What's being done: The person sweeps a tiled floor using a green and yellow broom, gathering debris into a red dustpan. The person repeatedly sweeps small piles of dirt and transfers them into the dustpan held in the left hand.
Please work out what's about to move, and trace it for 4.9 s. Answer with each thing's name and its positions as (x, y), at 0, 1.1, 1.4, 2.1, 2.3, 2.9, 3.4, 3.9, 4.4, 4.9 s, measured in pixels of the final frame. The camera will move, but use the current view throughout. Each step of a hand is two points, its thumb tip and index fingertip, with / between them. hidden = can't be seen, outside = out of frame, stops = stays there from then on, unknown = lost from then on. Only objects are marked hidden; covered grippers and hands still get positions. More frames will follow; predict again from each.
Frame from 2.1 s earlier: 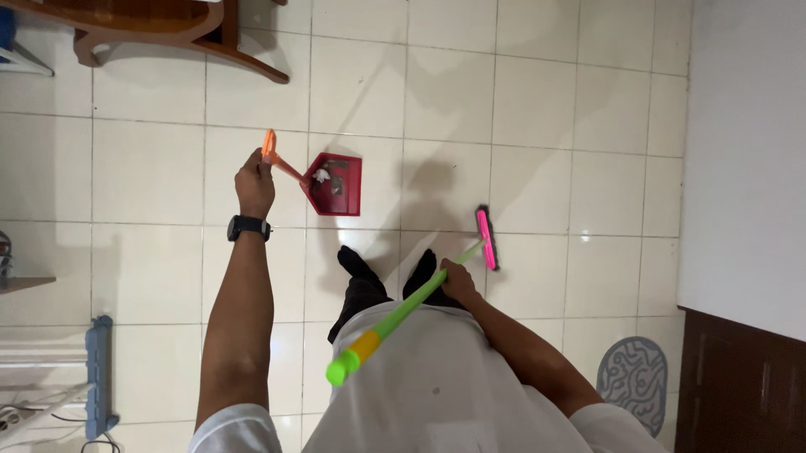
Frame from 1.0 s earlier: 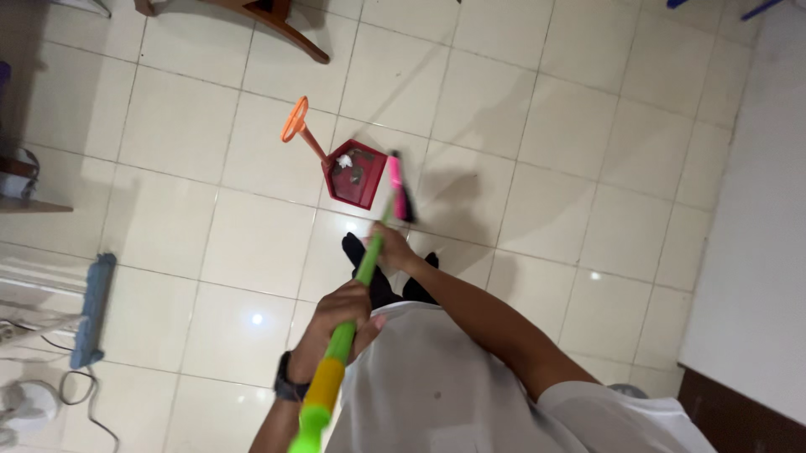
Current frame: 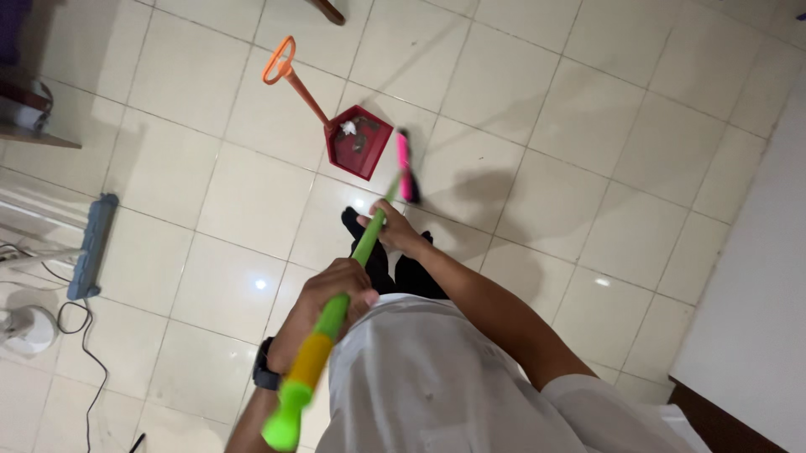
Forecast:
green and yellow broom with pink head: (366, 243) (350, 213) (376, 243) (361, 236) (384, 258) (391, 283) (426, 305) (386, 290) (359, 272) (357, 252)
left hand: (378, 297)/(359, 308) (350, 268)/(317, 258) (349, 257)/(333, 262) (344, 285)/(318, 274) (357, 279)/(334, 278) (386, 312)/(363, 313) (405, 332)/(394, 333) (373, 323)/(356, 330) (324, 316)/(301, 327) (338, 276)/(323, 285)
right hand: (361, 222)/(373, 220) (351, 196)/(361, 197) (398, 237)/(402, 227) (366, 223)/(376, 228) (398, 251)/(411, 242) (393, 264)/(405, 265) (442, 298)/(449, 288) (388, 271)/(394, 273) (374, 253)/(382, 251) (371, 237)/(376, 234)

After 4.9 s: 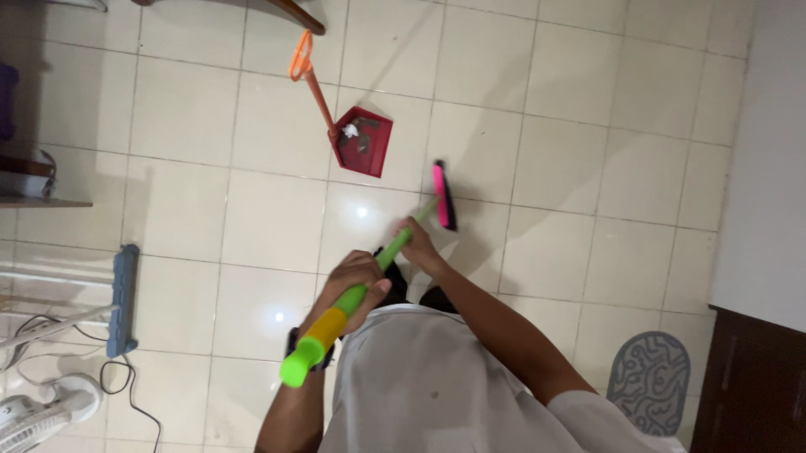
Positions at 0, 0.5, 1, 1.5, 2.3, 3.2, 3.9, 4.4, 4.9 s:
green and yellow broom with pink head: (390, 252) (379, 223) (379, 227) (387, 202) (391, 223) (357, 226) (428, 217) (427, 231) (424, 234)
red dustpan with orange handle: (359, 140) (359, 140) (359, 140) (359, 140) (359, 140) (359, 140) (346, 129) (344, 133) (346, 141)
left hand: (389, 280)/(377, 292) (366, 261)/(356, 275) (388, 252)/(378, 271) (392, 232)/(386, 246) (367, 256)/(363, 263) (320, 254)/(300, 267) (297, 83)/(292, 70) (285, 79)/(290, 69) (292, 106)/(280, 72)
right hand: (394, 234)/(399, 229) (387, 197)/(393, 189) (374, 215)/(384, 211) (385, 179)/(390, 154) (400, 214)/(409, 206) (380, 218)/(383, 208) (427, 196)/(437, 197) stops

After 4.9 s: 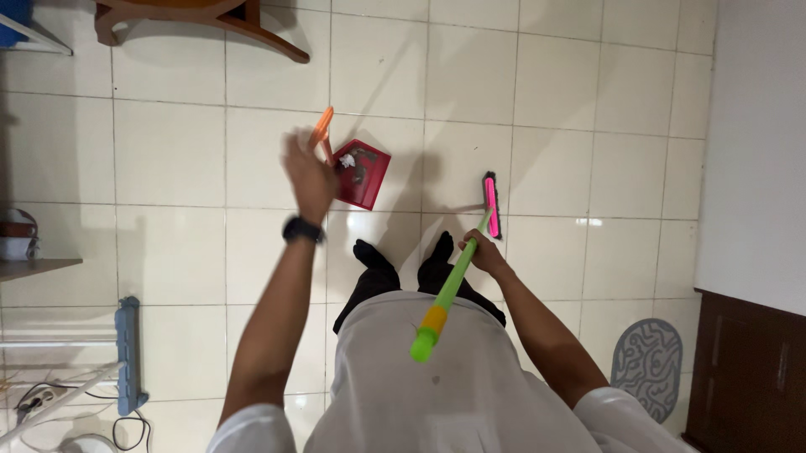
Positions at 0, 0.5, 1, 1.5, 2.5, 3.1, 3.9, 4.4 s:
green and yellow broom with pink head: (457, 273) (439, 258) (407, 303) (441, 307) (485, 315) (379, 302) (443, 307) (440, 304)
left hand: (320, 165)/(307, 135) (445, 295)/(432, 296) (429, 377)/(411, 390) (454, 361)/(447, 375) (492, 348)/(489, 350) (404, 385)/(384, 404) (317, 145)/(296, 116) (314, 123)/(313, 132)
right hand: (456, 241)/(464, 238) (430, 241)/(436, 237) (400, 274)/(405, 262) (427, 280)/(431, 274) (481, 291)/(478, 282) (368, 266)/(375, 259) (453, 279)/(461, 282) (449, 275)/(456, 279)

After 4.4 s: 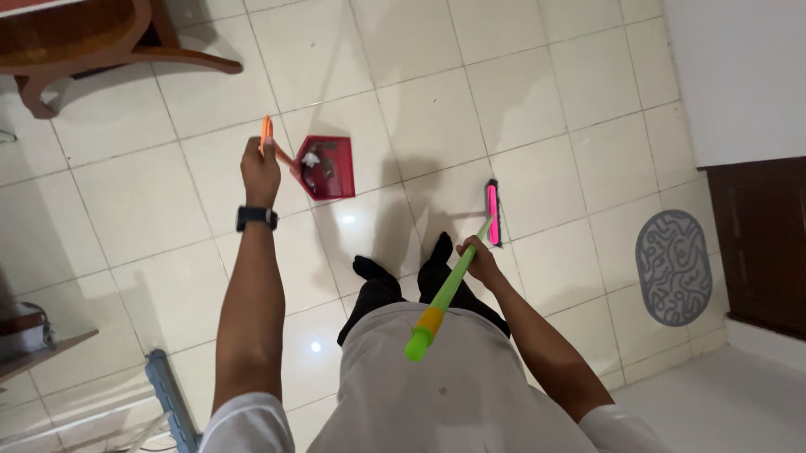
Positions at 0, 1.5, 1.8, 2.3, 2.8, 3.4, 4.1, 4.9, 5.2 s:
green and yellow broom with pink head: (455, 278) (423, 302) (408, 340) (482, 299) (406, 336) (449, 251) (472, 244) (449, 213) (447, 218)
red dustpan with orange handle: (322, 167) (355, 243) (355, 243) (355, 243) (355, 243) (355, 243) (352, 206) (336, 128) (338, 126)
left hand: (267, 136)/(270, 146) (441, 354)/(428, 354) (469, 418)/(438, 426) (486, 333)/(486, 340) (450, 394)/(444, 416) (347, 263)/(317, 241) (298, 182)/(299, 180) (259, 102)/(258, 88) (249, 100)/(245, 70)
right hand: (455, 247)/(464, 249) (416, 284)/(419, 279) (385, 319)/(396, 309) (480, 282)/(480, 267) (384, 311)/(391, 301) (463, 239)/(461, 231) (476, 227)/(482, 226) (459, 210)/(464, 204) (456, 205)/(465, 205)

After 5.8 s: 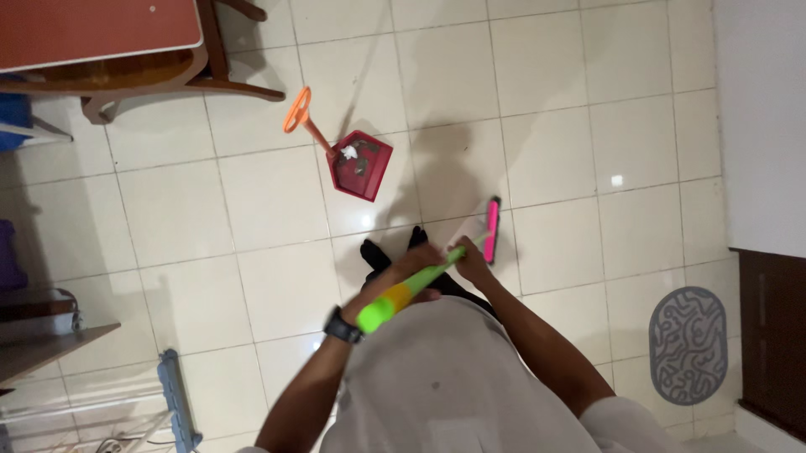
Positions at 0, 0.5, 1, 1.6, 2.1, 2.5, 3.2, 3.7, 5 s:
green and yellow broom with pink head: (431, 273) (355, 267) (419, 272) (372, 278) (469, 314) (411, 318) (471, 314) (407, 312) (404, 241)
left hand: (430, 293)/(426, 257) (360, 323)/(331, 336) (401, 300)/(395, 306) (353, 333)/(336, 352) (466, 342)/(455, 353) (455, 394)/(440, 411) (485, 364)/(469, 378) (455, 410)/(438, 425) (380, 263)/(373, 246)
right hand: (447, 246)/(455, 247) (353, 245)/(365, 241) (420, 254)/(432, 248) (391, 256)/(392, 241) (471, 299)/(471, 286) (397, 281)/(398, 272) (473, 289)/(466, 281) (381, 265)/(389, 259) (430, 226)/(432, 212)

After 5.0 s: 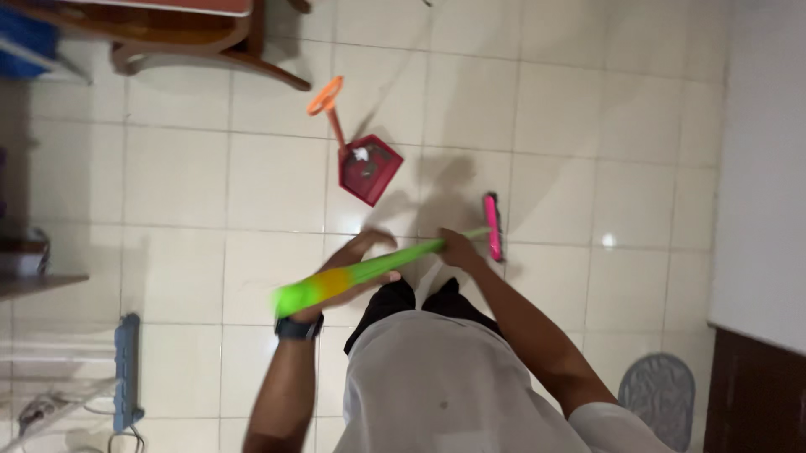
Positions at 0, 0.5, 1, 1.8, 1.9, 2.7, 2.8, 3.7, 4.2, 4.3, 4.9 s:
green and yellow broom with pink head: (403, 257) (513, 292) (487, 289) (444, 296) (439, 283) (403, 285) (426, 295) (494, 312) (516, 286) (501, 283) (481, 289)
red dustpan with orange handle: (366, 167) (359, 152) (361, 170) (369, 190) stops
left hand: (384, 271)/(380, 252) (320, 92)/(308, 79) (308, 117)/(309, 121) (341, 209)/(353, 168) (395, 278)/(401, 228) (431, 361)/(406, 365) (448, 370)/(430, 367) (542, 392)/(514, 403) (532, 322)/(523, 330) (518, 310)/(505, 325) (513, 344)/(488, 351)
right hand: (430, 247)/(435, 233) (503, 262)/(503, 267) (480, 270)/(489, 273) (455, 274)/(466, 275) (454, 263)/(465, 265) (391, 262)/(403, 258) (417, 271)/(428, 266) (473, 285)/(480, 282) (509, 271)/(511, 254) (487, 265)/(487, 255) (477, 275)/(475, 265)

